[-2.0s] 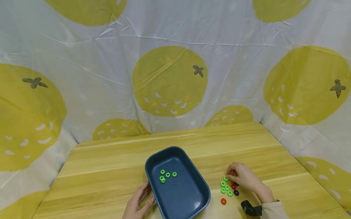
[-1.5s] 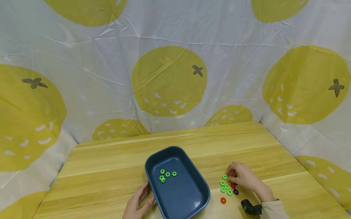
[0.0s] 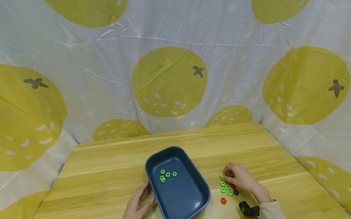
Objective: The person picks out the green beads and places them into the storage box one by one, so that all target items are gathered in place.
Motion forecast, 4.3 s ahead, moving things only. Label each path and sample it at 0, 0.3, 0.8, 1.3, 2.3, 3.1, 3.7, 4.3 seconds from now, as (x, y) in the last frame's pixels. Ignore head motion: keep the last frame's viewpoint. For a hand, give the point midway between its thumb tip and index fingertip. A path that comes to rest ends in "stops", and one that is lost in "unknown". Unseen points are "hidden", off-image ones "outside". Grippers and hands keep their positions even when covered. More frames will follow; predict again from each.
green ring bead: (222, 176) (222, 175) (210, 163) (171, 160) (168, 171) stops
right hand: (219, 178) (219, 177) (207, 165) (168, 162) (166, 171) (163, 171) (173, 157) (210, 173)

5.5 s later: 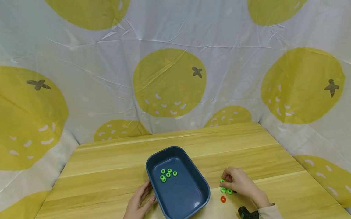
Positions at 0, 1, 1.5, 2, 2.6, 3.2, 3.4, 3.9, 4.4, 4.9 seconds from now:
green ring bead: (222, 181) (222, 179) (221, 178) (201, 160) (171, 161) (170, 165) stops
right hand: (218, 183) (218, 181) (217, 180) (198, 162) (168, 164) (168, 167) (168, 167) (168, 167) (167, 167) (183, 151)

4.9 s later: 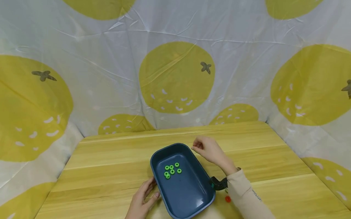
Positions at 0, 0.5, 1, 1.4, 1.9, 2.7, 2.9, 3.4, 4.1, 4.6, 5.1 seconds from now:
green ring bead: (232, 186) (232, 186) (232, 186) (231, 186) (231, 186) (231, 182) (231, 182) (230, 182) (230, 182) (230, 181) (230, 173)
right hand: (189, 149) (216, 167) (227, 183) (227, 184) (227, 184) (226, 184) (226, 185) (227, 185) (226, 184) (226, 184) (224, 176)

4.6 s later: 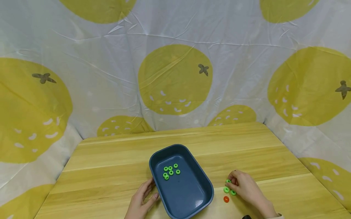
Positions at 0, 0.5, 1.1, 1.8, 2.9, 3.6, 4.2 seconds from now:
green ring bead: (228, 181) (228, 173) (181, 160) (170, 179) (170, 181) hidden hidden
right hand: (224, 185) (223, 176) (177, 163) (166, 183) (166, 185) (164, 182) (163, 181)

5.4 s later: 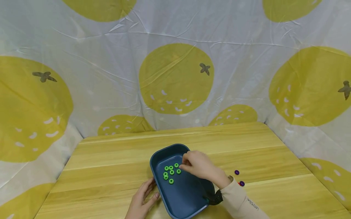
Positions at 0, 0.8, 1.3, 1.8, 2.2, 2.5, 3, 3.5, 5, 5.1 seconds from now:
green ring bead: (228, 189) (228, 189) (227, 190) (227, 189) (228, 188) (228, 186) (228, 184) (216, 166) (177, 171) (176, 171)
right hand: (179, 168) (214, 174) (224, 188) (223, 191) (223, 191) (223, 190) (223, 188) (212, 170) (172, 174) (172, 174)

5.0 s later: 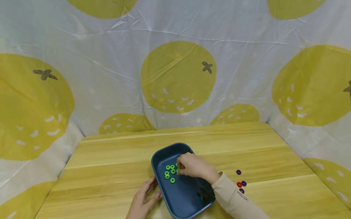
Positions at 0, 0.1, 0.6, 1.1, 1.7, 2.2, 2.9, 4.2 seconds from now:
right hand: (174, 173) (174, 174) (175, 178) (177, 179) (175, 177) (176, 171) (207, 163) (233, 194)

